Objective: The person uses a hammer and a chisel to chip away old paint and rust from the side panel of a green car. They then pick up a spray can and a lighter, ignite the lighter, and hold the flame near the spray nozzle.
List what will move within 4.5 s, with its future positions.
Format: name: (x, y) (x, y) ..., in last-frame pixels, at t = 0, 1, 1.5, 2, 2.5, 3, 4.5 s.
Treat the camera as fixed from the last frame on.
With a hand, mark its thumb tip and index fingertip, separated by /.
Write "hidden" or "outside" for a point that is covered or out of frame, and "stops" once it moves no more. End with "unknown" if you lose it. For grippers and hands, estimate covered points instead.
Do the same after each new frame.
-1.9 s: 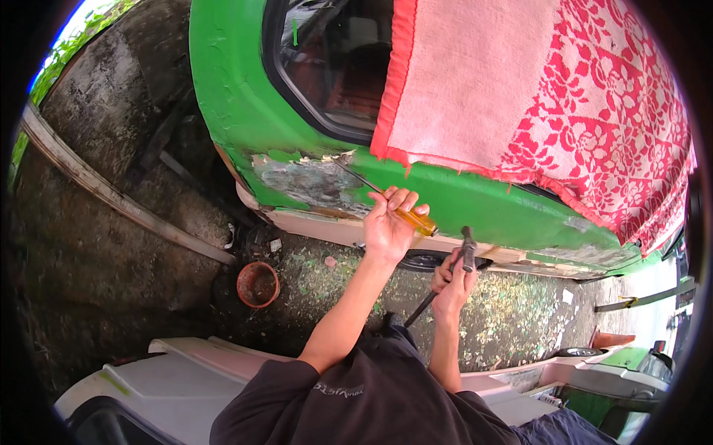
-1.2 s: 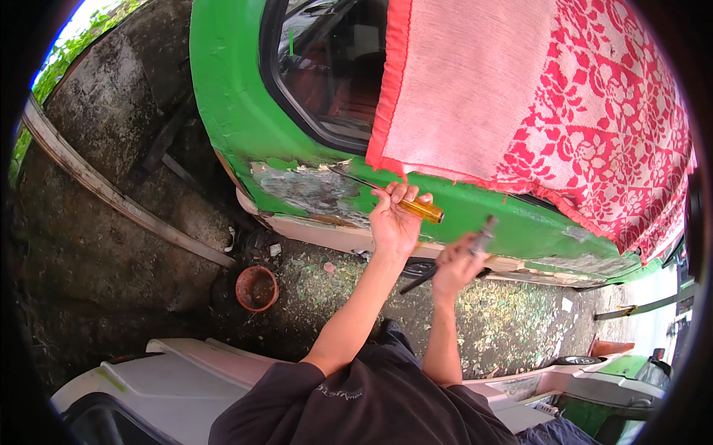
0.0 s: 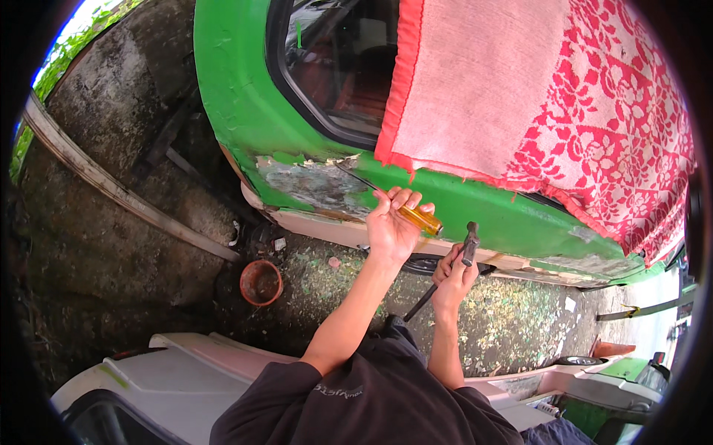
yellow-handled screwdriver used as a chisel: (397, 204) (396, 195) (392, 201) (390, 208) (390, 207) (393, 207) (386, 218)
metal hammer with black handle: (460, 259) (455, 252) (467, 261) (435, 253) (461, 269) (451, 263) (421, 265)
left hand: (375, 185)/(391, 198) (374, 181)/(392, 193) (375, 186)/(393, 198) (370, 192)/(387, 204) (370, 191)/(387, 202) (375, 194)/(393, 198) (360, 195)/(378, 206)
right hand: (465, 249)/(452, 255) (455, 239)/(447, 244) (470, 254)/(460, 254) (434, 251)/(431, 250) (439, 253)/(442, 252) (452, 254)/(446, 249) (415, 263)/(416, 257)

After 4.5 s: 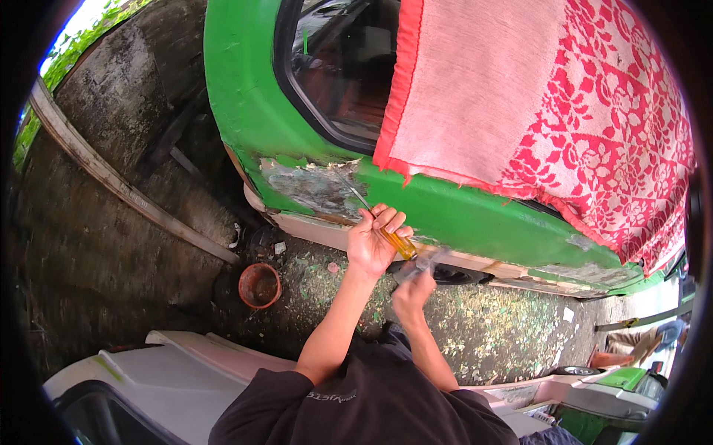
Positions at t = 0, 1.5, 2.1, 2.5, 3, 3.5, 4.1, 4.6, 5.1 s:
yellow-handled screwdriver used as a chisel: (382, 225) (370, 214) (374, 213) (375, 214) (379, 212) (394, 208) (389, 200) (381, 206) (386, 205)
metal hammer with black handle: (417, 271) (435, 279) (449, 277) (453, 284) (456, 272) (475, 244) (464, 256) (410, 257) (462, 267)
left hand: (358, 202)/(374, 213) (351, 195)/(368, 207) (353, 193)/(370, 203) (357, 195)/(372, 206) (357, 188)/(374, 198) (373, 195)/(385, 192) (367, 187)/(380, 193) (358, 191)/(373, 201) (365, 188)/(377, 197)
right hand: (410, 270)/(411, 264) (419, 280)/(418, 279) (431, 276)/(434, 281) (448, 275)/(434, 274) (457, 275)/(445, 267) (466, 257)/(447, 260) (455, 260)/(435, 262) (415, 264)/(415, 265) (440, 262)/(429, 267)

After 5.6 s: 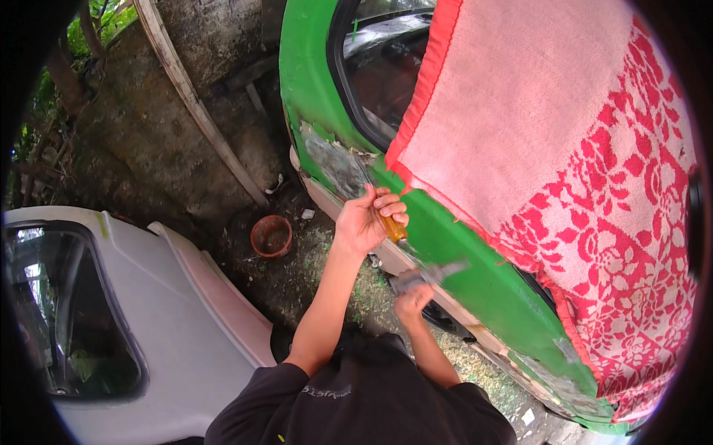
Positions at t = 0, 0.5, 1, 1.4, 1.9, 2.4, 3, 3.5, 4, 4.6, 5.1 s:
yellow-handled screwdriver used as a chisel: (380, 202) (382, 202) (388, 201) (389, 199) (392, 201) (382, 200) (387, 201) (313, 211) (370, 213) (374, 209) (376, 211)
metal hammer with black handle: (424, 278) (410, 252) (446, 296) (417, 249) (455, 292) (436, 276) (429, 261) (431, 266) (427, 264) (431, 269) (435, 270)
left hand: (366, 179)/(376, 192) (370, 178)/(380, 190) (374, 179)/(384, 192) (374, 175)/(385, 188) (376, 178)/(388, 191) (368, 179)/(378, 192) (373, 178)/(385, 190) (317, 193)/(311, 207) (362, 189)/(373, 204) (370, 184)/(377, 199) (372, 185)/(378, 197)
right hand: (411, 277)/(400, 282) (410, 268)/(400, 280) (419, 278)/(411, 286) (417, 267)/(406, 278) (440, 287)/(416, 287) (422, 274)/(411, 284) (423, 274)/(409, 285) (430, 281)/(409, 291) (428, 279)/(408, 293) (430, 287)/(406, 301) (435, 287)/(411, 301)

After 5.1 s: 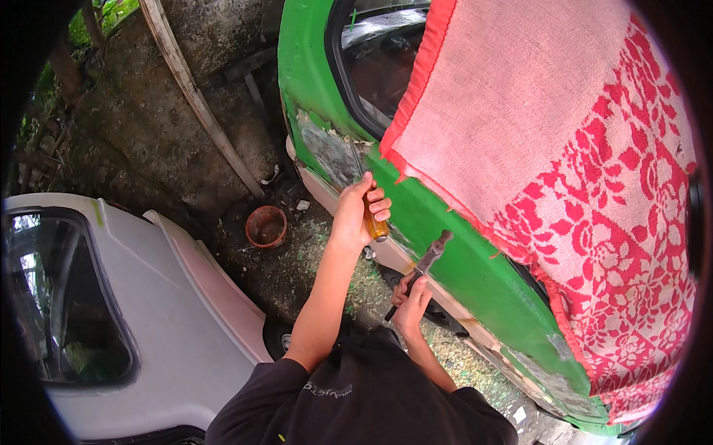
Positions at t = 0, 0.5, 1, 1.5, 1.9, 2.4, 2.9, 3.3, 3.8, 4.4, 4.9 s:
yellow-handled screwdriver used as a chisel: (369, 199) (368, 197) (367, 194) (369, 195) (370, 191) (377, 188) (376, 187) (379, 185) stops
metal hammer with black handle: (428, 260) (420, 261) (408, 263) (410, 266) (423, 280) (409, 259) (434, 262) (455, 280) (412, 233) (413, 231) (456, 274)
left hand: (365, 173)/(371, 185) (366, 172)/(370, 185) (369, 172)/(372, 184) (369, 168)/(372, 181) (368, 165)/(372, 179) (374, 162)/(378, 175) (375, 161)/(378, 175) (377, 162)/(379, 175) (383, 161)/(386, 175) stops
right hand: (427, 277)/(403, 291) (417, 280)/(397, 294) (404, 281)/(388, 290) (404, 281)/(393, 282) (401, 276)/(395, 279) (404, 264)/(392, 271) (415, 265)/(404, 274) (430, 277)/(412, 275) (402, 253)/(397, 264) (415, 257)/(404, 265) (431, 268)/(412, 270)

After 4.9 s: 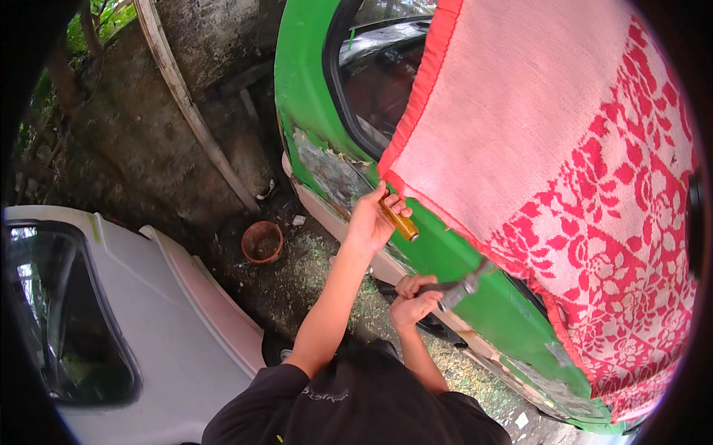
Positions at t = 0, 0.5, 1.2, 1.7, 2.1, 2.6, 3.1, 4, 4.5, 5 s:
yellow-handled screwdriver used as a chisel: (382, 206) (383, 202) (379, 203) (341, 212) (355, 214) (356, 213) (338, 202) (355, 211) (357, 210) (352, 204)
metal hammer with black handle: (456, 288) (416, 250) (421, 259) (426, 265) (424, 260) (415, 268) (405, 296) (398, 284) (386, 269) (379, 247)
left hand: (382, 178)/(385, 191) (381, 175)/(384, 191) (375, 178)/(376, 191) (338, 190)/(336, 200) (353, 191)/(354, 202) (354, 188)/(352, 200) (335, 173)/(333, 185) (359, 188)/(354, 198) (360, 184)/(354, 193) (353, 180)/(346, 192)
right hand: (431, 283)/(412, 286) (410, 264)/(397, 272) (407, 271)/(399, 280) (416, 281)/(400, 288) (415, 276)/(398, 284) (406, 286)/(394, 291) (388, 290)/(385, 291) (387, 294)/(381, 298) (378, 281)/(382, 282) (382, 271)/(381, 278)

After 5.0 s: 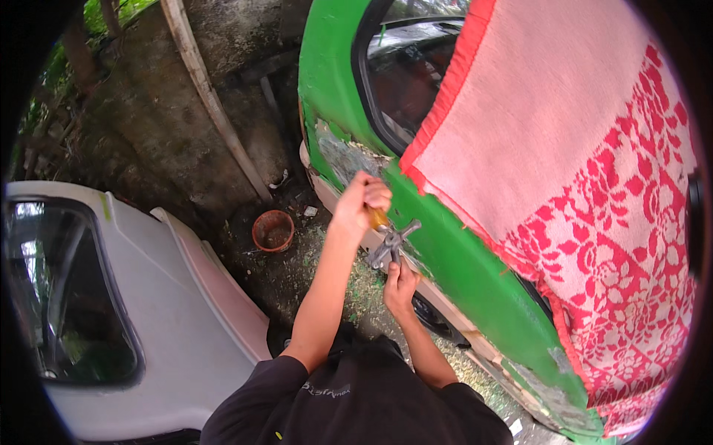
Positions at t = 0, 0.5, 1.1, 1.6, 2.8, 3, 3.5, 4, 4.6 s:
yellow-handled screwdriver used as a chisel: (370, 200) (377, 211) (373, 210) (375, 211) (384, 214) (385, 209) (380, 216) (374, 215) (386, 198)
metal hammer with black handle: (393, 245) (427, 261) (421, 269) (424, 270) (425, 264) (425, 264) (414, 245) (414, 243) (414, 258)
left hand: (372, 177)/(364, 189) (381, 186)/(376, 196) (376, 184)/(370, 194) (376, 184)/(369, 194) (385, 190)/(386, 198) (377, 189)/(387, 195) (368, 197)/(385, 204) (366, 196)/(380, 215) (373, 182)/(391, 198)
right hand: (396, 268)/(393, 275) (413, 275)/(406, 284) (409, 285)/(401, 292) (413, 283)/(401, 293) (414, 281)/(406, 290) (415, 280)/(403, 293) (396, 257)/(395, 256) (394, 253)/(390, 251) (410, 275)/(405, 279)

